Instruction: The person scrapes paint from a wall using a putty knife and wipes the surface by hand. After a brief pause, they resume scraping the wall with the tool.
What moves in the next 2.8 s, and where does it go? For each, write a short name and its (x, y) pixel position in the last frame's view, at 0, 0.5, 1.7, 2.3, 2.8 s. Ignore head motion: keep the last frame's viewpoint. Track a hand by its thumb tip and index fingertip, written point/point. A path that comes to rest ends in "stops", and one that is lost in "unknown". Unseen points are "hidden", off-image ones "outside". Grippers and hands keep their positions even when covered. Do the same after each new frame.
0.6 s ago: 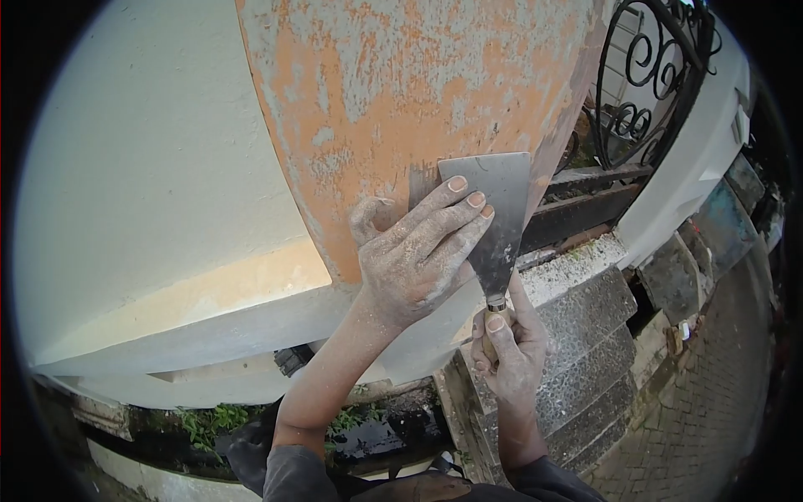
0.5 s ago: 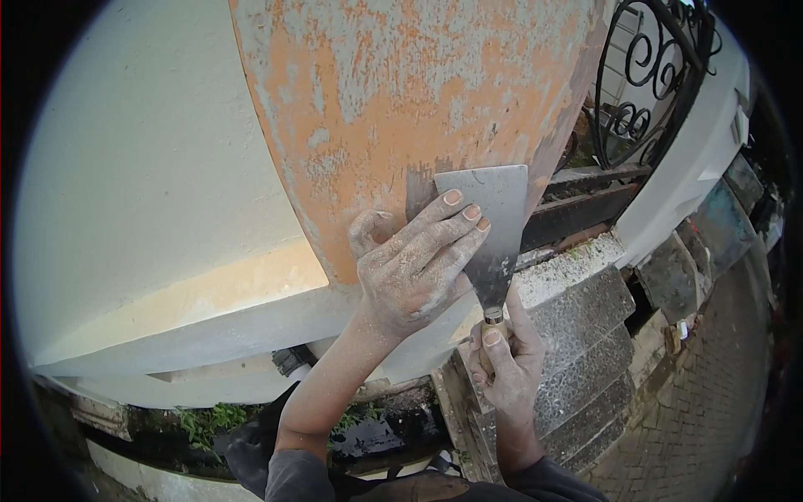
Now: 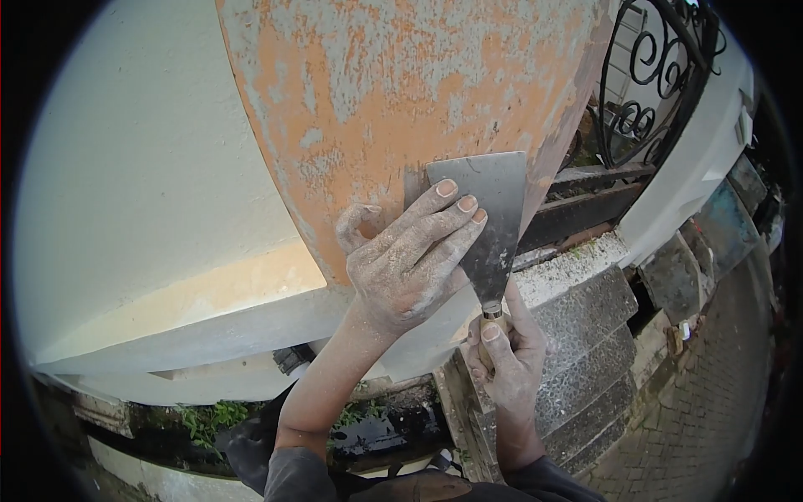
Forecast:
metal putty knife with wooden handle: (488, 240) (489, 239) (474, 261) (469, 247) (550, 308)
left hand: (459, 260)/(477, 228) (458, 258)/(478, 230) (445, 271)/(464, 246) (438, 258)/(459, 231) (411, 177)/(391, 89)
right hand: (484, 329)/(500, 281) (487, 322)/(501, 275) (474, 345)/(487, 296) (468, 328)/(483, 277) (544, 355)/(553, 324)

